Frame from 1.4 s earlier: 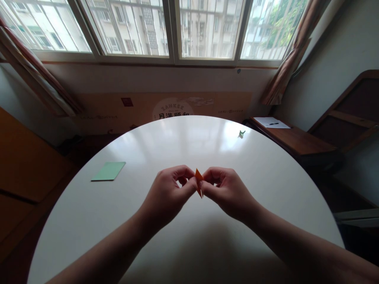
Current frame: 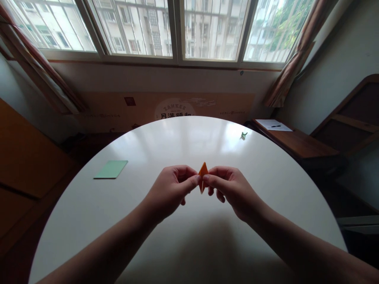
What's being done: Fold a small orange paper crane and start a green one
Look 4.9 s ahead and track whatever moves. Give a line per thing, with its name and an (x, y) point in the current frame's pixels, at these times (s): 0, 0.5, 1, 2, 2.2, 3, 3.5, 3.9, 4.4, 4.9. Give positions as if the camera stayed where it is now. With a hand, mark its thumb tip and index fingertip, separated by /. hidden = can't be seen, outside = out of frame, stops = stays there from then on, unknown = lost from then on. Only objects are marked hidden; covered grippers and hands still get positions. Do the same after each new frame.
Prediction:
left hand: (204, 179)/(201, 185) (200, 173)/(196, 180) (203, 177)/(203, 178) (202, 179)/(202, 183) (203, 178)/(203, 183) (202, 179)/(206, 180) (206, 180)/(209, 179) (203, 180)/(206, 179) (205, 180)/(205, 181) (201, 184)/(202, 190)
right hand: (202, 178)/(200, 183) (206, 174)/(202, 172) (201, 177)/(198, 178) (200, 186)/(202, 178) (201, 186)/(203, 179) (205, 179)/(205, 174) (207, 178)/(205, 173) (205, 181)/(203, 175) (204, 180)/(202, 176) (201, 181)/(200, 178)

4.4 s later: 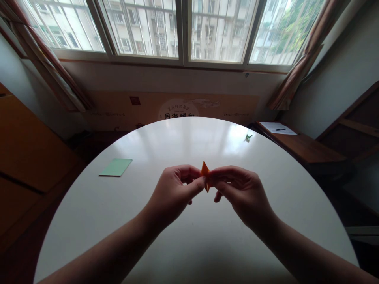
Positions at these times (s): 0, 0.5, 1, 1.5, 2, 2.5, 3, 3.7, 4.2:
left hand: (210, 181)/(210, 182) (207, 184)/(207, 191) (211, 184)/(209, 192) (210, 181)/(208, 185) (208, 175)/(209, 183) (207, 184)/(209, 189) (206, 183)/(208, 189) (207, 179)/(207, 185) (206, 178)/(205, 183)
right hand: (210, 181)/(208, 177) (207, 182)/(205, 179) (207, 179)/(203, 181) (203, 185)/(205, 189) (207, 186)/(207, 188) (208, 191)/(210, 193) (207, 190)/(206, 192) (206, 190)/(205, 192) (209, 191)/(208, 192)

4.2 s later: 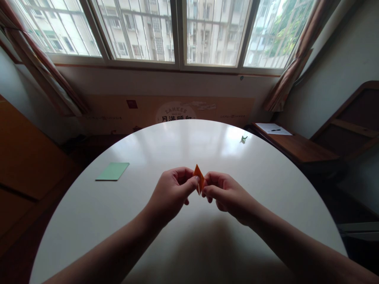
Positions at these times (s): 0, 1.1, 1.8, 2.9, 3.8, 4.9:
orange folded origami paper: (199, 179) (203, 181) (203, 183) (205, 186) (203, 176) (199, 177)
left hand: (202, 179)/(201, 185) (204, 183)/(205, 190) (204, 187)/(205, 194) (206, 188)/(207, 198) (201, 176)/(204, 186) (198, 176)/(193, 184)
right hand: (204, 193)/(204, 193) (206, 191)/(205, 192) (205, 190)/(208, 190) (207, 186)/(208, 188) (200, 182)/(203, 186) (200, 180)/(200, 180)

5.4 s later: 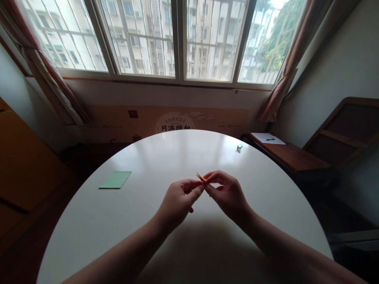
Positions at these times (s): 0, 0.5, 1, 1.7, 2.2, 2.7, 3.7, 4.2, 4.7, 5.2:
orange folded origami paper: (203, 180) (195, 182) (195, 187) (213, 175) (210, 169) (212, 164) (205, 166) (204, 166) (202, 174) (198, 175)
left hand: (205, 188)/(206, 188) (200, 184)/(204, 187) (203, 190)/(203, 198) (191, 181)/(193, 187) (191, 178)/(189, 177) (192, 176)/(189, 175) (191, 177)/(184, 187) (191, 174)/(188, 174) (193, 173)/(193, 177) (203, 175)/(202, 181)
right hand: (203, 186)/(205, 186) (199, 189)/(198, 187) (198, 189)/(198, 189) (214, 175)/(215, 177) (213, 167)/(210, 166) (214, 163)/(213, 162) (205, 165)/(206, 165) (205, 166)/(205, 166) (203, 174)/(203, 176) (200, 177)/(200, 180)

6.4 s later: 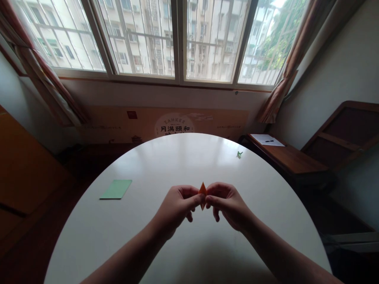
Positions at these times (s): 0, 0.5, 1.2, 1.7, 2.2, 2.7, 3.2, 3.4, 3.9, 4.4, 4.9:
left hand: (209, 198)/(206, 204) (207, 195)/(205, 200) (207, 194)/(208, 201) (208, 196)/(212, 200) (208, 193)/(208, 197) (208, 191)/(209, 188) (206, 195)/(207, 195) (207, 195)/(206, 198) (207, 193)/(206, 199) (204, 191)/(205, 196) (205, 191)/(206, 192)

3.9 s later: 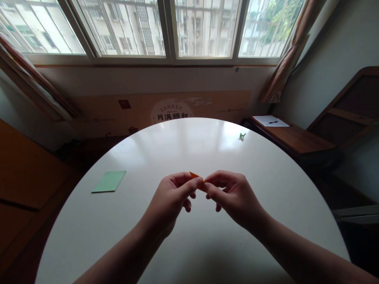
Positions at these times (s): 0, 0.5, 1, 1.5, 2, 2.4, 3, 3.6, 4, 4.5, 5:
orange folded origami paper: (199, 181) (200, 183) (202, 180) (202, 179) (199, 183) (201, 184) (201, 183) (201, 179) (208, 189) (206, 187) (203, 182)
left hand: (204, 180)/(204, 187) (201, 178)/(202, 184) (202, 178)/(204, 179) (206, 183)/(206, 185) (200, 180)/(202, 184) (202, 184)/(203, 187) (200, 180)/(202, 183) (204, 181)/(205, 182) (209, 188)/(210, 192) (204, 187)/(205, 191) (202, 181)/(202, 187)
right hand: (201, 186)/(200, 189) (202, 186)/(200, 188) (205, 181)/(203, 186) (204, 184)/(204, 190) (205, 187)/(204, 187) (208, 188)/(207, 190) (210, 186)/(207, 188) (207, 182)/(206, 187) (207, 184)/(209, 191) (205, 180)/(204, 187) (200, 184)/(199, 186)

